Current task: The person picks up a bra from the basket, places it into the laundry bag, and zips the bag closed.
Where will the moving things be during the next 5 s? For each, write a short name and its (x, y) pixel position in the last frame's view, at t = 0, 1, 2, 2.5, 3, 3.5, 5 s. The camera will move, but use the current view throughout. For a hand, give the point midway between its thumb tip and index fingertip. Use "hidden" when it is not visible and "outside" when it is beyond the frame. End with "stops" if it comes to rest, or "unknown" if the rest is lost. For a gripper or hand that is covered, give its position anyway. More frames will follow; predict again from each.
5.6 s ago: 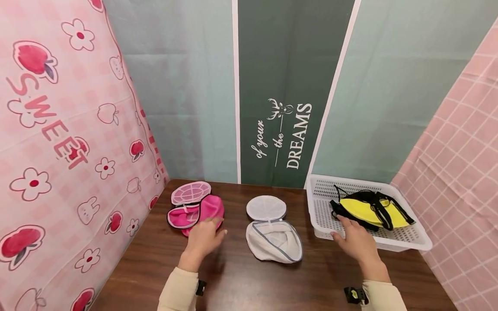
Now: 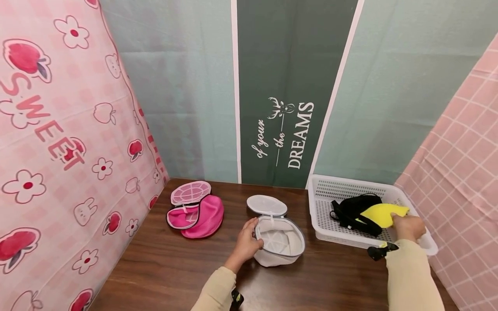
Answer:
yellow bra with black straps: (384, 214) (384, 210) (388, 202) (381, 202) (363, 202) (350, 204) (293, 217)
left hand: (263, 233) (263, 232) (262, 232) (261, 229) (264, 225) stops
right hand: (411, 219) (406, 212) (416, 209) (407, 210) (391, 206) (376, 208) (309, 221)

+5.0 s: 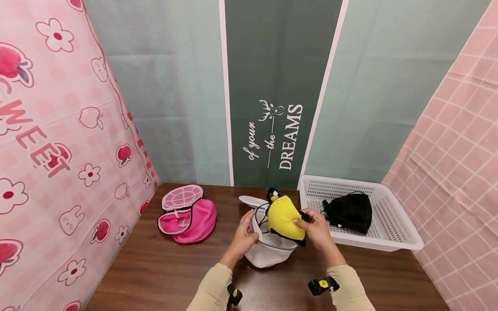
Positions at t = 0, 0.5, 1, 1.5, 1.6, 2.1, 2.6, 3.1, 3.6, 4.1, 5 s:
yellow bra with black straps: (285, 218) (278, 229) (272, 232) (268, 229) (267, 228) (265, 227) (267, 235) (265, 236) (263, 233) (260, 234) (268, 236)
right hand: (301, 221) (289, 232) (283, 234) (278, 234) (276, 235) (270, 244) (273, 233) (273, 241) (270, 239) (267, 238) (272, 223)

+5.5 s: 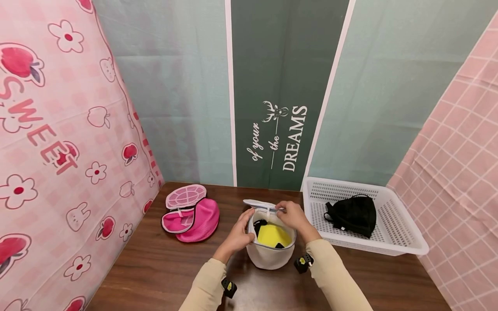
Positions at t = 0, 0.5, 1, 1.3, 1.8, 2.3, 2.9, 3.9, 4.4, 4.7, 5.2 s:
right hand: (282, 213) (286, 209) (284, 211) (285, 209) (287, 205) (294, 200) (292, 203) (292, 202) (292, 204) (291, 204) (291, 210)

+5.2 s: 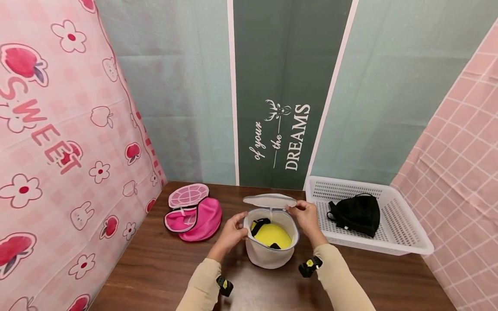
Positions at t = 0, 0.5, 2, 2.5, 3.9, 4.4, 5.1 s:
left hand: (252, 225) (251, 224) (252, 222) (253, 224) (272, 208) (271, 213) (265, 210)
right hand: (294, 209) (296, 212) (293, 210) (291, 214) (288, 212) stops

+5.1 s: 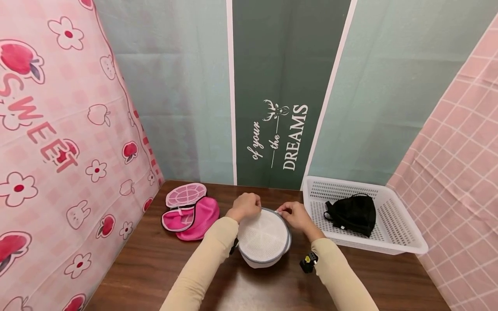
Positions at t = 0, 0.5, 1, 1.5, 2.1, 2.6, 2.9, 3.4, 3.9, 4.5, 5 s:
white mesh laundry bag: (264, 237) (260, 232) (257, 227) stops
left hand: (262, 210) (251, 207) (241, 205) (241, 206) (256, 201) (275, 202) (274, 206) (272, 205) (266, 202) (254, 202) (247, 202)

